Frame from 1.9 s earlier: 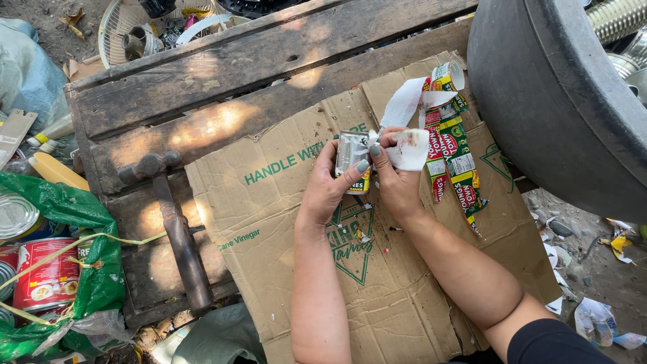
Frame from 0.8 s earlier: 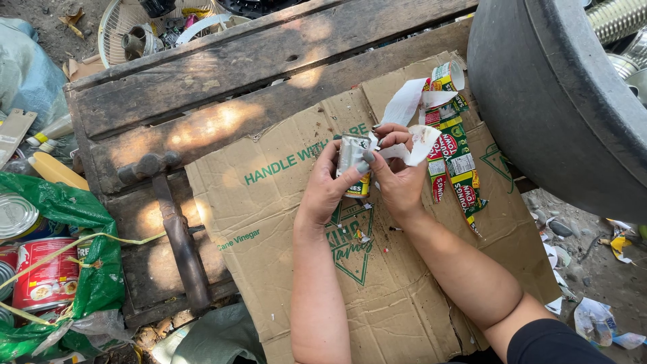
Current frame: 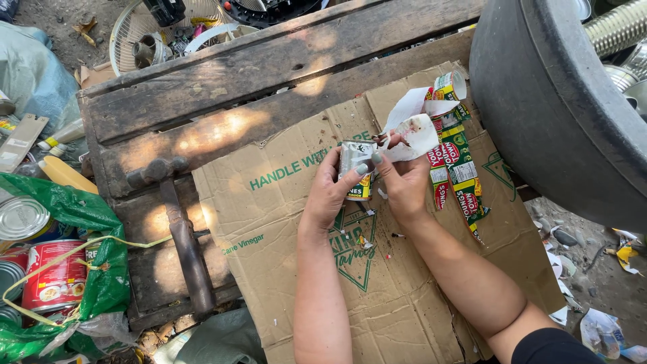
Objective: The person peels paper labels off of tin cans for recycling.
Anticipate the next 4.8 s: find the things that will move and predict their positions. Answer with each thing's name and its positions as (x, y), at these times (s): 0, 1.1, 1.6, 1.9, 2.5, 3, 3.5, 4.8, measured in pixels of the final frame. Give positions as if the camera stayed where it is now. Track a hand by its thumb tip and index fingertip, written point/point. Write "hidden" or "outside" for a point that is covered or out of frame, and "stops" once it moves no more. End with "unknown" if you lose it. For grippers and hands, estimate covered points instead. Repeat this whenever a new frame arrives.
torn paper can label: (412, 139) (397, 163) (388, 167) (396, 163) (399, 164) (398, 163) (421, 153) (411, 168)
left hand: (366, 168)/(358, 151) (364, 176)/(353, 162) (363, 174)/(352, 162) (367, 177)/(355, 169) (366, 173)/(356, 164) (366, 179)/(356, 164) (372, 177)/(349, 140) (372, 179)/(345, 147)
right hand: (379, 153)/(387, 148) (369, 158)/(372, 161) (365, 164)/(373, 162) (371, 160)/(376, 164) (376, 156)/(380, 154) (373, 153)/(370, 154) (374, 156)/(377, 143) (372, 156)/(377, 154)

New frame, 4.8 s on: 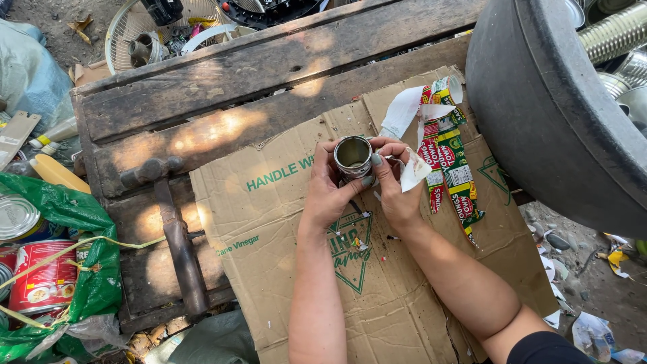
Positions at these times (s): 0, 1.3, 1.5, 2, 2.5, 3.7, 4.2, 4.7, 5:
torn paper can label: (412, 169) (413, 169) (418, 167) (416, 173) (420, 169) (396, 169) (401, 163) stops
right hand: (373, 156)/(379, 155) (375, 158)/(383, 158) (375, 158)/(382, 160) (374, 162)/(381, 160) (379, 161)/(385, 163) (386, 153)/(383, 155) stops

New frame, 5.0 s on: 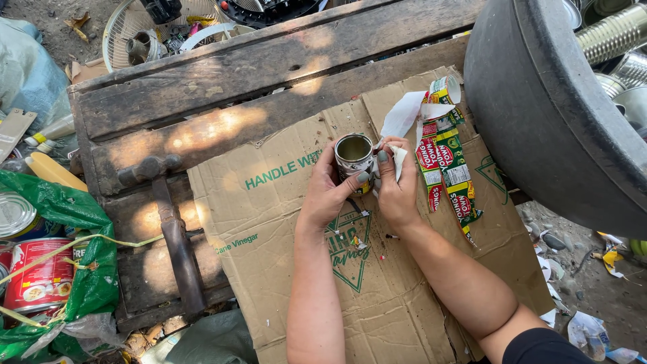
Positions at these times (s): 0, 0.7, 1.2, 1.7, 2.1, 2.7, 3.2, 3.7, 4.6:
left hand: (372, 176)/(354, 138) (368, 174)/(350, 130) (369, 175)/(352, 131) (369, 171)/(347, 125) (372, 175)/(350, 133) (373, 175)/(344, 127) (370, 169)/(356, 135) (373, 169)/(359, 136) (377, 177)/(354, 136)
right hand: (380, 152)/(377, 157) (372, 154)/(377, 144) (370, 157)/(375, 148) (375, 153)/(380, 146) (377, 149)/(378, 153) (372, 150)/(375, 152) (369, 153)/(375, 145) (378, 149)/(379, 143) (382, 143)/(383, 139)

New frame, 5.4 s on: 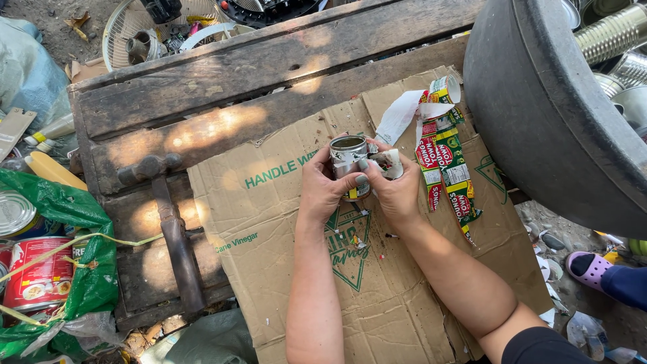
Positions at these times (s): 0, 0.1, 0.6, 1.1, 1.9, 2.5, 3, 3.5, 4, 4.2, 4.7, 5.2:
torn paper can label: (387, 163) (391, 159) (381, 155) (379, 155) (385, 156) (391, 159) (395, 155) (396, 156) (394, 158) (391, 160) (385, 155) (377, 152)
left hand: (369, 177)/(348, 138) (371, 180)/(348, 139) (380, 185)/(352, 131) (381, 184)/(353, 132) (374, 179)/(341, 128) (374, 181)/(345, 135) (375, 177)/(353, 140) (368, 169)/(348, 130) (365, 171)/(347, 129) (371, 175)/(346, 130) (363, 171)/(341, 131) (339, 163)/(334, 128)
right hand: (357, 165)/(366, 148) (366, 160)/(375, 140) (366, 166)/(365, 133) (368, 179)/(365, 134) (363, 158)/(366, 131) (366, 152)/(372, 141) (374, 146)/(377, 148) (376, 146)/(381, 149) (375, 149)/(384, 151) (370, 152)/(381, 150) (376, 150)/(384, 146) (380, 148)/(383, 148)

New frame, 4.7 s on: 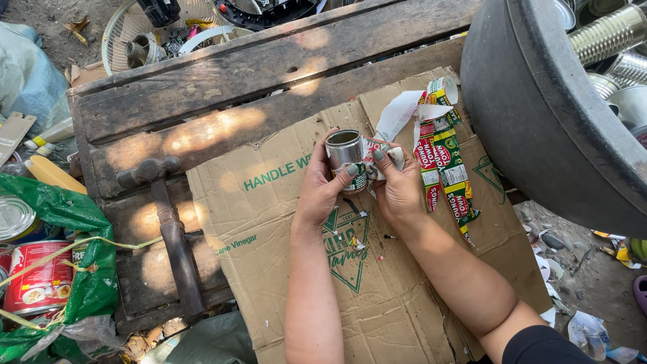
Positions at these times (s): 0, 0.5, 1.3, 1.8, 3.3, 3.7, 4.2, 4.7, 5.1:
left hand: (362, 171)/(339, 131) (337, 164)/(332, 129) (361, 180)/(340, 137) (358, 171)/(340, 137) (352, 167)/(337, 132) (343, 159)/(338, 138) (348, 160)/(342, 141) (356, 160)/(344, 146) (348, 154)/(345, 141)
right hand: (375, 150)/(382, 146) (378, 148)/(381, 148) (365, 158)/(373, 152) (373, 153)/(373, 152) (367, 158)/(369, 150) (370, 153)/(368, 150) (365, 162)/(365, 152) (365, 162)/(367, 151) (370, 152)/(368, 147)

